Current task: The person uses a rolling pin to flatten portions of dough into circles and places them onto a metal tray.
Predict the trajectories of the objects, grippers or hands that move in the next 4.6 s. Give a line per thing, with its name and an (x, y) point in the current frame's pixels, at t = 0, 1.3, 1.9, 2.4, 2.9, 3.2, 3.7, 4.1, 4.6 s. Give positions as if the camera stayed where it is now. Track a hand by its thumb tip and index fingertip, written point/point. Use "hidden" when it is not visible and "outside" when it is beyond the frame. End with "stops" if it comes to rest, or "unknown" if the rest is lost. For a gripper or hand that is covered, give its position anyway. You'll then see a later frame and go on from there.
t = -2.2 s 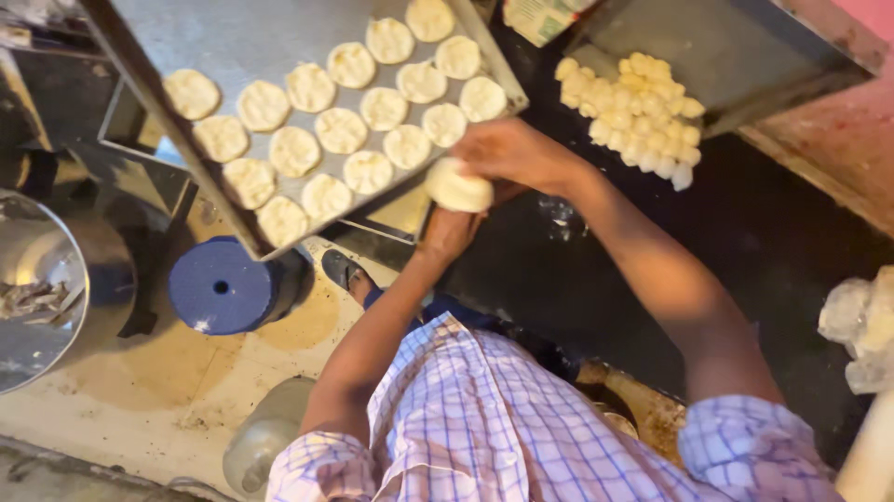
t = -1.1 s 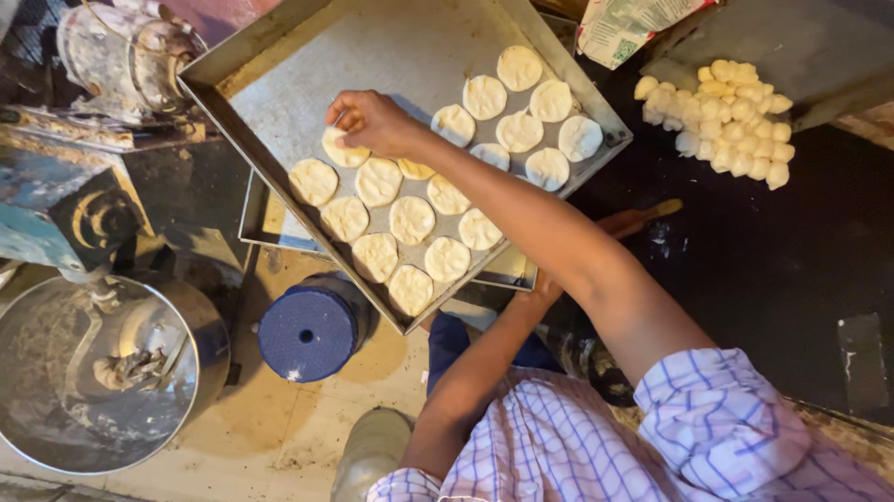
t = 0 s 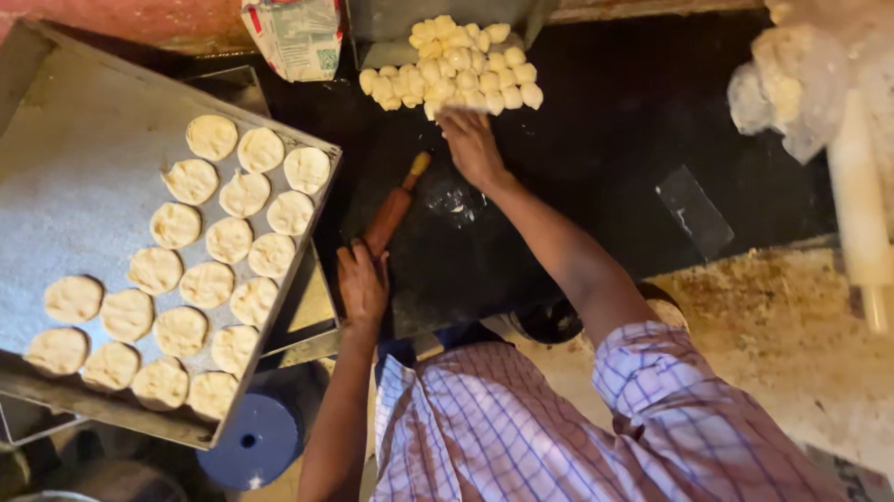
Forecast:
wooden rolling pin: (388, 219) (359, 211) (415, 227) (391, 222) (386, 230) (400, 213) (438, 231) (404, 223) (378, 208)
piece of pale dough: (458, 109) (442, 203) (445, 214) (445, 214) (346, 249) (72, 287) (117, 269) stops
left hand: (385, 253)/(353, 236) (371, 251)/(334, 242) (415, 242)/(381, 223) (401, 251)/(369, 244) (382, 256)/(358, 244) (392, 255)/(371, 233) (400, 262)/(389, 243) (397, 260)/(369, 240) (390, 245)/(352, 240)
right hand: (442, 131)/(435, 113) (448, 217)/(420, 198) (456, 177)/(453, 171) (451, 190)/(452, 169) (336, 242)/(337, 241) (95, 278)/(88, 284) (129, 262)/(89, 236) (431, 153)/(453, 162) (485, 185)/(472, 176)

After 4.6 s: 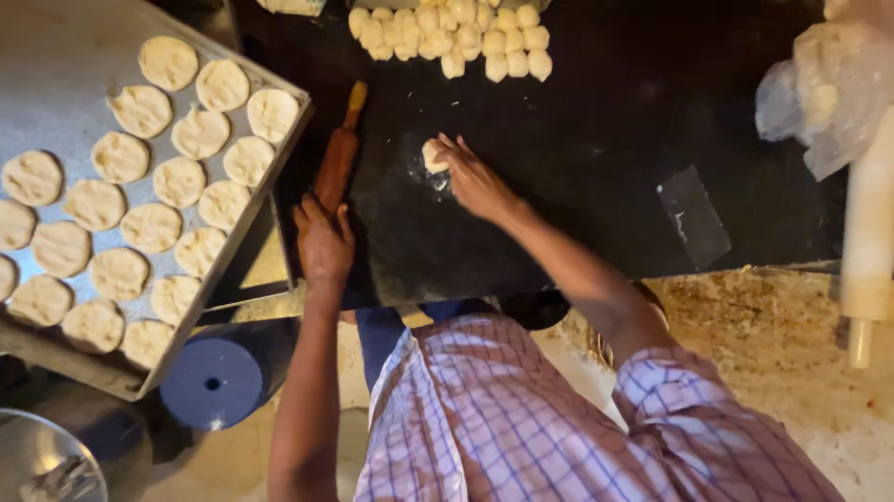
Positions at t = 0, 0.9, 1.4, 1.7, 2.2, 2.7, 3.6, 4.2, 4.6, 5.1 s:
wooden rolling pin: (335, 167) (336, 181) (388, 185) (393, 186) (334, 182) (353, 181) (357, 186) (357, 178) (354, 178) (353, 185)
piece of pale dough: (434, 155) (415, 180) (419, 185) (419, 185) (407, 182) outside (72, 145) stops
piece of pale dough: hidden hidden hidden hidden hidden hidden hidden (452, 172) (436, 182) (426, 194)
left hand: (342, 210)/(302, 197) (344, 223)/(305, 201) (385, 208)/(354, 182) (390, 205)/(358, 175) (341, 216)/(308, 207) (350, 221)/(322, 199) (358, 220)/(325, 199) (363, 213)/(324, 196) (359, 213)/(320, 196) (359, 222)/(323, 202)
right hand: (454, 162)/(440, 149) (423, 189)/(400, 151) (440, 146)/(433, 130) (435, 133)/(433, 129) (395, 177)/(400, 171) (41, 141)/outside (441, 118)/(457, 113) (460, 186)/(452, 148) (443, 195)/(432, 166) (421, 228)/(420, 173)

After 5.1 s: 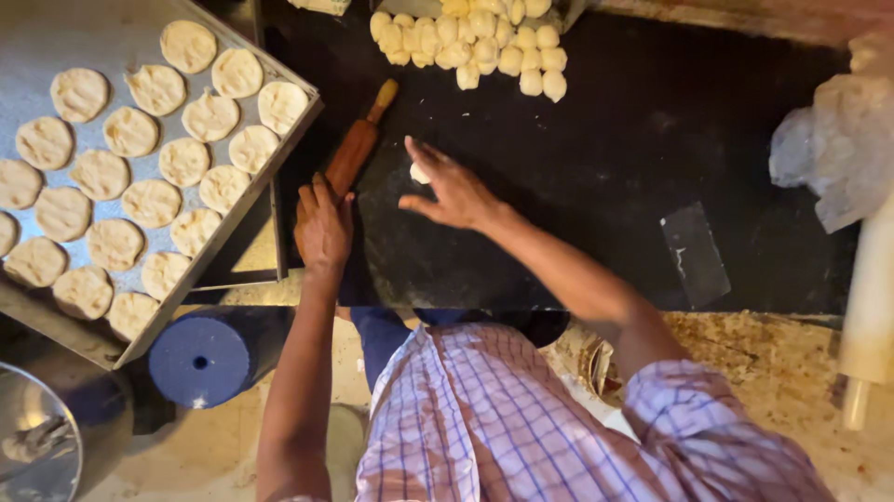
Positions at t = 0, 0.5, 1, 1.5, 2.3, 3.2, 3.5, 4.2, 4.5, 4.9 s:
wooden rolling pin: (349, 158) (396, 183) (359, 164) (364, 173) (399, 172) (403, 164) (397, 173) (382, 163) (382, 153) (388, 155)
piece of pale dough: (422, 172) (424, 174) (419, 170) (196, 106) (140, 58) stops
piece of pale dough: hidden hidden hidden hidden hidden (703, 40) (703, 40) (558, 65) (481, 149) (465, 161)
left hand: (353, 195)/(318, 172) (391, 197)/(361, 170) (367, 204)/(335, 190) (361, 203)/(330, 183) (383, 212)/(363, 189) (403, 196)/(369, 180) (401, 203)/(367, 187) (387, 199)/(352, 180) (387, 190)/(352, 176) (391, 190)/(357, 168)
right hand: (413, 205)/(417, 150) (446, 125)/(443, 115) (423, 150)/(435, 134) (183, 88)/(192, 92) (112, 14)/(20, 3) (629, 328)/(525, 289) (599, 285)/(537, 247) (557, 77)/(565, 55) (494, 162)/(487, 129) (482, 168)/(469, 135)

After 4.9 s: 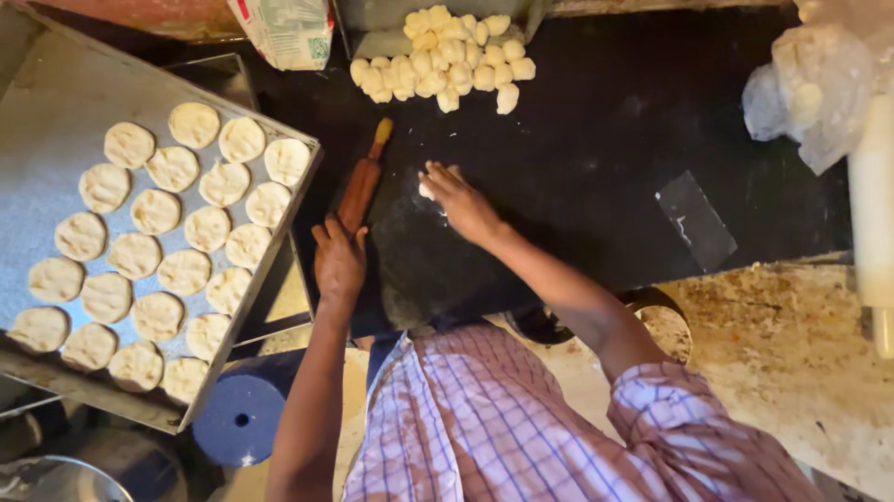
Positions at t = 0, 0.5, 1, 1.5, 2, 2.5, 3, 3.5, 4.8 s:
wooden rolling pin: (356, 195) (353, 191) (363, 204) (387, 242) (374, 238) (363, 235) (346, 218) (332, 212) (333, 213)
piece of pale dough: (429, 188) (419, 189) (406, 208) (406, 208) (332, 231) (130, 111) stops
left hand: (364, 227)/(329, 213) (359, 231)/(324, 215) (372, 228)/(338, 216) (388, 261)/(364, 220) (349, 256)/(318, 242) (367, 265)/(339, 246) (352, 250)/(317, 236) (347, 247)/(310, 242) (343, 249)/(305, 234)
right hand: (448, 191)/(429, 163) (423, 200)/(401, 177) (405, 184)/(399, 171) (429, 182)/(428, 166) (316, 220)/(315, 218) (107, 97)/(97, 96) (376, 109)/(370, 85) (407, 75)/(394, 68) (407, 194)/(391, 174)

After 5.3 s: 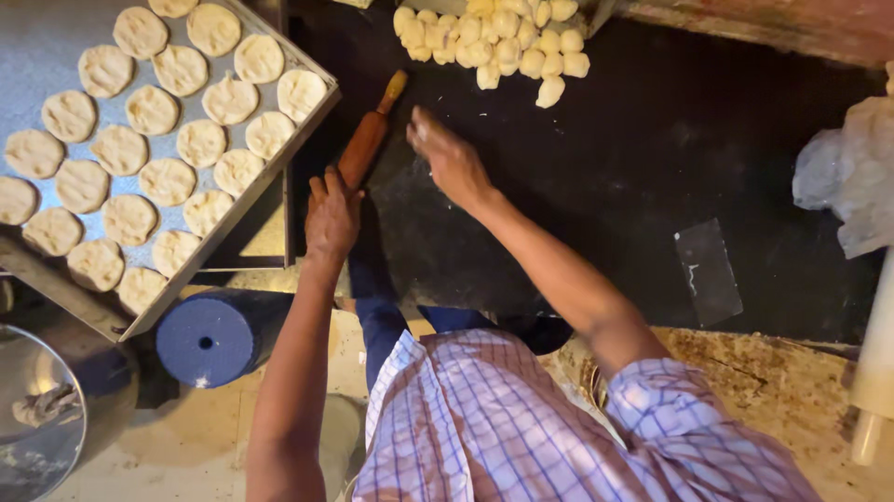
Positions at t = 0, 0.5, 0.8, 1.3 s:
wooden rolling pin: (360, 151) (385, 156) (403, 166) (369, 153)
piece of pale dough: (430, 153) (432, 179) (432, 179) (436, 168)
left hand: (360, 194)/(328, 167) (383, 188)/(348, 167) (400, 177)/(369, 163) (380, 190)/(343, 177)
right hand: (436, 156)/(413, 130) (429, 164)/(433, 142) (445, 109)/(450, 111) (438, 167)/(440, 155)

